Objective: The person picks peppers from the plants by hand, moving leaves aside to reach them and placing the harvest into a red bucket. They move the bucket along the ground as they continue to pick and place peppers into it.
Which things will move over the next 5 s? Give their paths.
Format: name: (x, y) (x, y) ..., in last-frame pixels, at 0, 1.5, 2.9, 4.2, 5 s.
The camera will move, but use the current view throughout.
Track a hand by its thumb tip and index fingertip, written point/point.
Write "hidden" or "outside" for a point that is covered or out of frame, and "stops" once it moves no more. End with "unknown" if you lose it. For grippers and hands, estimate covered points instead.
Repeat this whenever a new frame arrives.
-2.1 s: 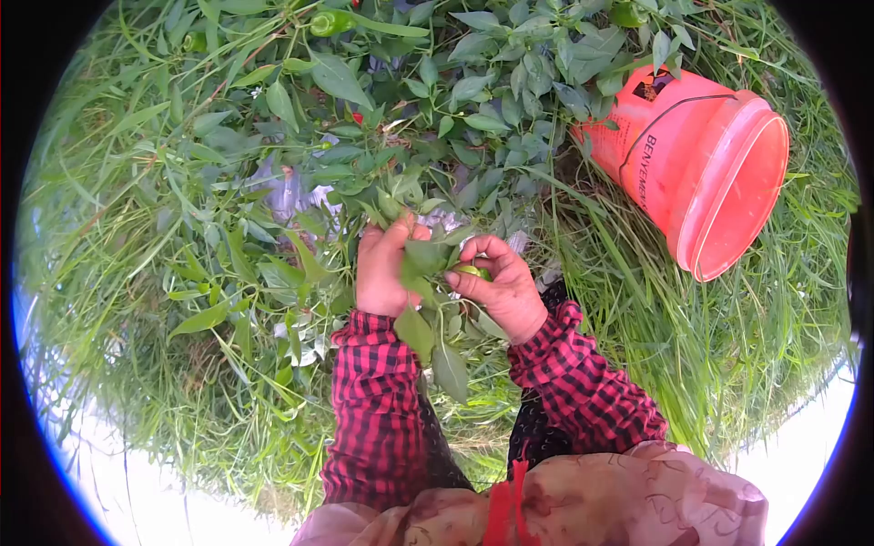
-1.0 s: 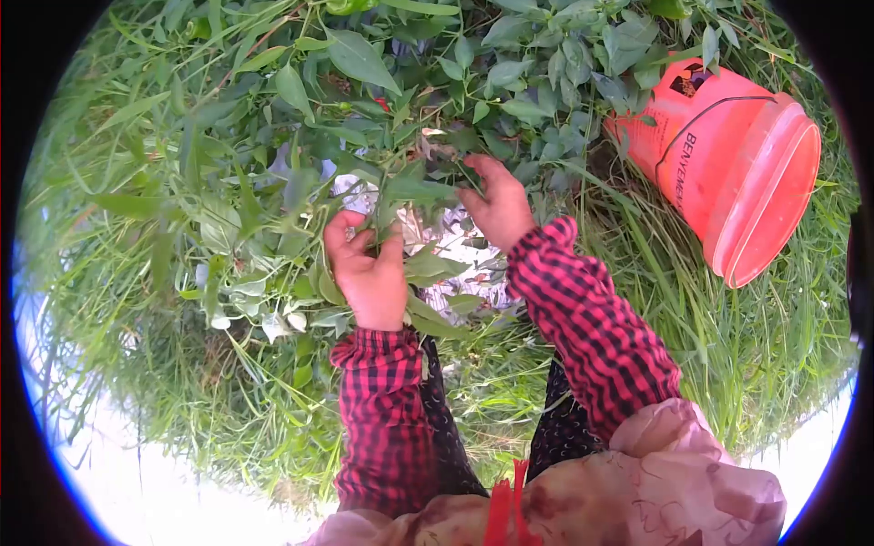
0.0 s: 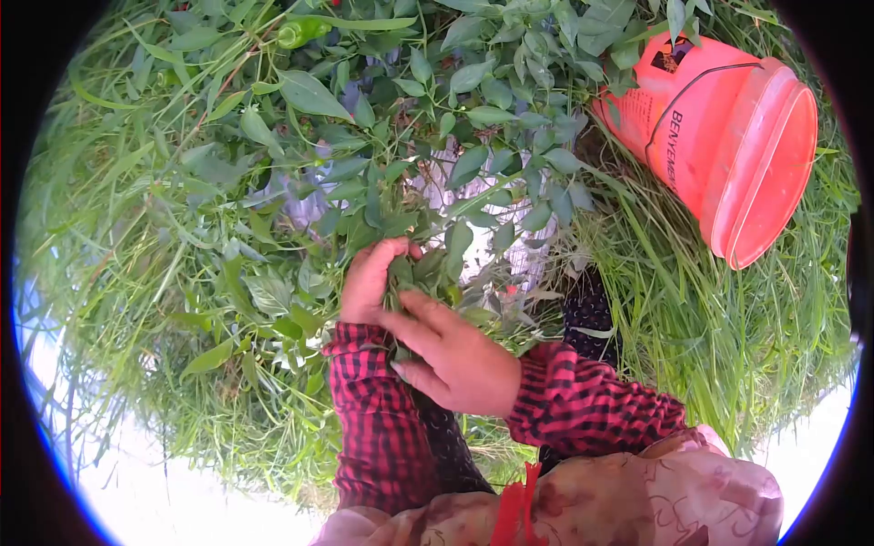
left hand: (401, 240)/(413, 252) (411, 249)/(420, 246) (461, 251)/(453, 239) (341, 264)/(365, 231) (356, 264)/(369, 250)
right hand: (414, 351)/(406, 296) (424, 382)/(410, 342) (466, 320)/(468, 293) (475, 233)/(464, 219) (388, 258)/(381, 243)

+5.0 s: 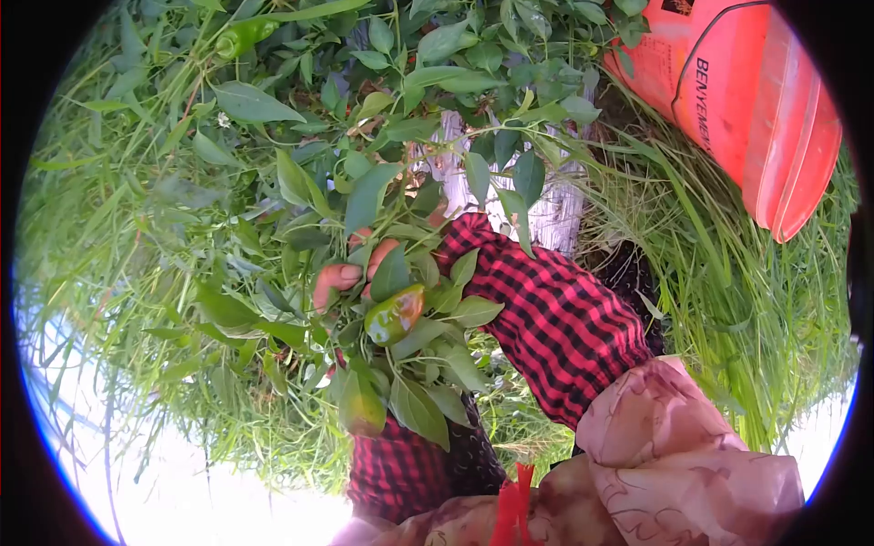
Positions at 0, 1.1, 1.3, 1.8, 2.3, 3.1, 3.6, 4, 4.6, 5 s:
handful of red and green peppers: hidden (496, 229) (502, 233) (517, 244) hidden hidden (563, 288) (756, 311) hidden hidden
left hand: (350, 273)/(363, 256) (349, 273)/(373, 225) (358, 265)/(380, 222) (391, 254)/(420, 253) (399, 254)/(425, 259) (452, 260)/(448, 226) (482, 228)/(469, 199) (499, 233)/(462, 201) (512, 246)/(467, 198) (500, 219)/(471, 189)
right hand: (405, 250)/(396, 235) (459, 206)/(435, 216) (471, 203)/(447, 211) (484, 222)/(467, 203) (520, 223)/(520, 212) (514, 303)/(498, 261) (534, 331)/(533, 322) (794, 274)/(771, 264) (622, 99)/(621, 80) (522, 113)/(522, 110)

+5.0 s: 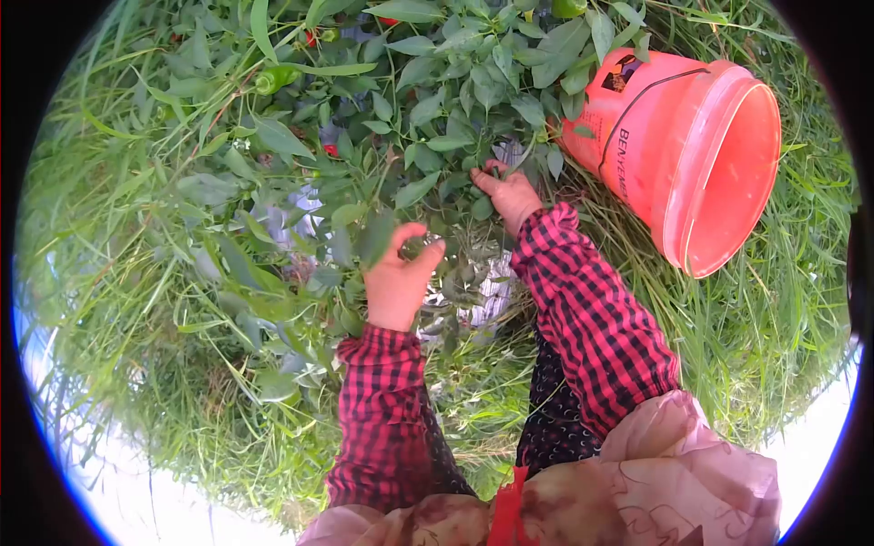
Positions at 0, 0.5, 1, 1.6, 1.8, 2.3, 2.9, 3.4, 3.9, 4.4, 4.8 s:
small green pepper: hidden hidden hidden hidden hidden hidden hidden hidden (437, 226) (454, 242) (469, 257)
left hand: (442, 254)/(422, 229) (410, 219)/(406, 215) (379, 226)/(389, 223) (379, 228)/(387, 230) (380, 228)/(384, 230) (370, 231)/(375, 230) (379, 225)/(382, 226) (386, 228)/(388, 227) (404, 221)/(422, 222) (427, 229)/(420, 221) (432, 231)/(417, 221)
right hand: (470, 173)/(472, 170) (413, 271)/(405, 232) (414, 307)/(408, 266) (418, 227)/(435, 212) (432, 250)/(433, 245) (430, 133)/(440, 147) (417, 175)/(430, 198) (543, 96)/(541, 96) (444, 280)/(421, 257) (447, 247)/(465, 241) (437, 271)/(450, 267)

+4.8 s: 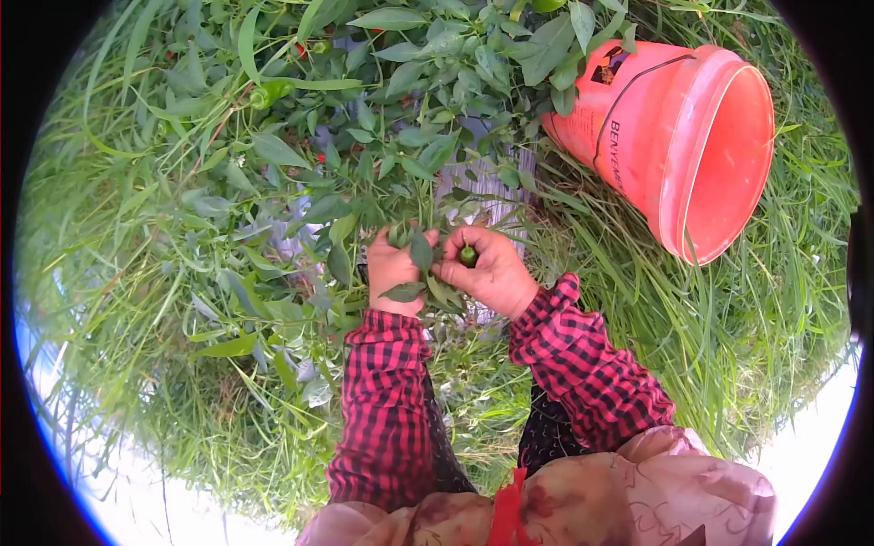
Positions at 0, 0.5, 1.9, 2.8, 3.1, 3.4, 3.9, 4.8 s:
small green pepper: (468, 255) (737, 228) hidden hidden hidden hidden hidden hidden
left hand: (431, 231)/(417, 223) (392, 239)/(395, 228) (410, 241)/(420, 245) (437, 298)/(421, 289) (430, 291)/(406, 276) (445, 294)/(419, 272) (429, 291)/(407, 272) (426, 287)/(406, 274)
right hand: (437, 270)/(450, 266) (749, 203)/(750, 193) (419, 330)/(399, 293) (340, 197)/(335, 189) (358, 172)/(350, 160) (354, 175)/(348, 146) (428, 172)/(433, 167) (401, 131)/(397, 123)

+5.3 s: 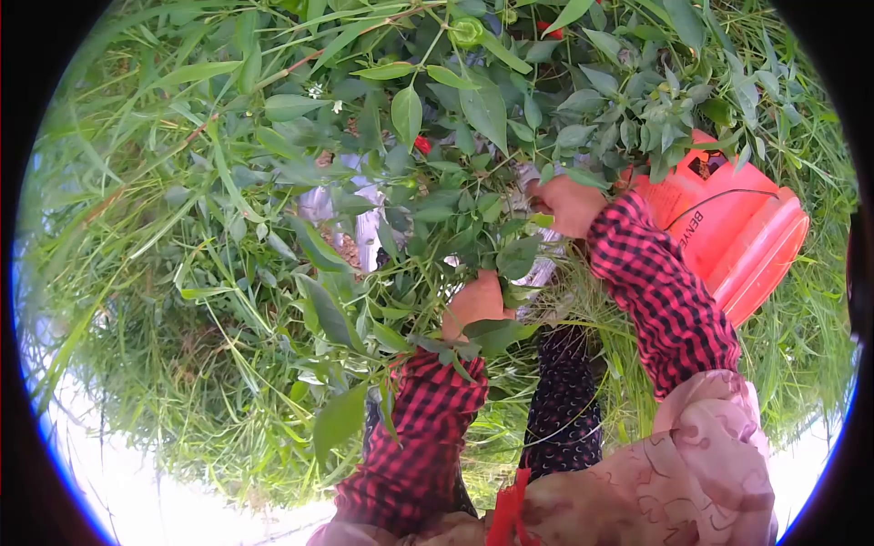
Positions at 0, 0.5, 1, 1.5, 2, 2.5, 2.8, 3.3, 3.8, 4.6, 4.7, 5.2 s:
small red pepper: (422, 145) (423, 137) (425, 130) (437, 115) (457, 93) (491, 59) (487, 82) hidden hidden (531, 181) (542, 196) (595, 286)
long green pepper: (467, 31) (467, 31) (467, 31) (467, 31) (467, 31) (467, 31) hidden hidden hidden hidden hidden (559, 193)
left hand: (506, 307)/(489, 283) (515, 304)/(492, 282) (510, 285)/(499, 275) (522, 300)/(493, 279) (525, 296)/(500, 275) (526, 294)/(506, 272) (520, 247)/(486, 220) (361, 177)/(317, 128) (388, 124)/(369, 111) (440, 166)/(422, 109) (455, 170)/(438, 114) (500, 200)/(513, 151)
right hand: (534, 207)/(532, 202) (418, 143)/(413, 128) (417, 140)/(418, 120) (424, 146)/(422, 136) (409, 163)/(414, 152) (448, 73)/(479, 25) (444, 104)/(457, 86) (492, 147)/(509, 122) (444, 259)/(473, 269) (447, 141)/(449, 94) (479, 171)/(483, 105) (548, 229)/(549, 182)

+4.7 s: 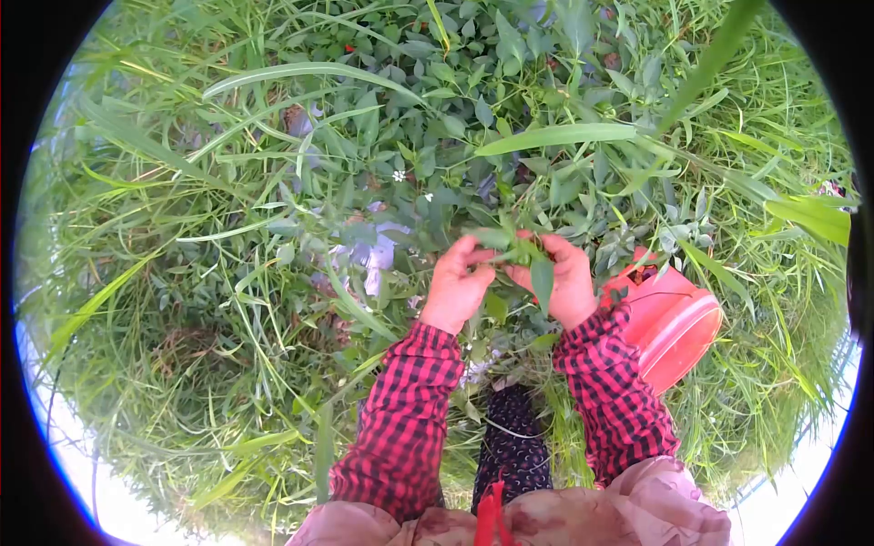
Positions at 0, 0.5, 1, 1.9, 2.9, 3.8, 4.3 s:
red plastic bucket: (668, 321) (668, 321) (668, 321) (668, 321) (668, 321) (670, 334) (742, 317)
small red pepper: (538, 290) (558, 333) (540, 371) (582, 348) (633, 419) hidden hidden
long green pepper: hidden (549, 290) (560, 298) (578, 312) (622, 398) hidden hidden
left hand: (495, 268)/(490, 233) (513, 288)/(524, 263) (557, 304)/(547, 293) (569, 330)/(556, 324) (546, 291)/(546, 292) (549, 292)/(549, 289) (564, 295)/(567, 295)
right hand: (511, 272)/(518, 238) (541, 305)/(544, 284) (522, 344)/(523, 325) (583, 316)/(581, 297) (629, 399)/(620, 382) (655, 377)/(663, 363) (770, 407)/(785, 384)

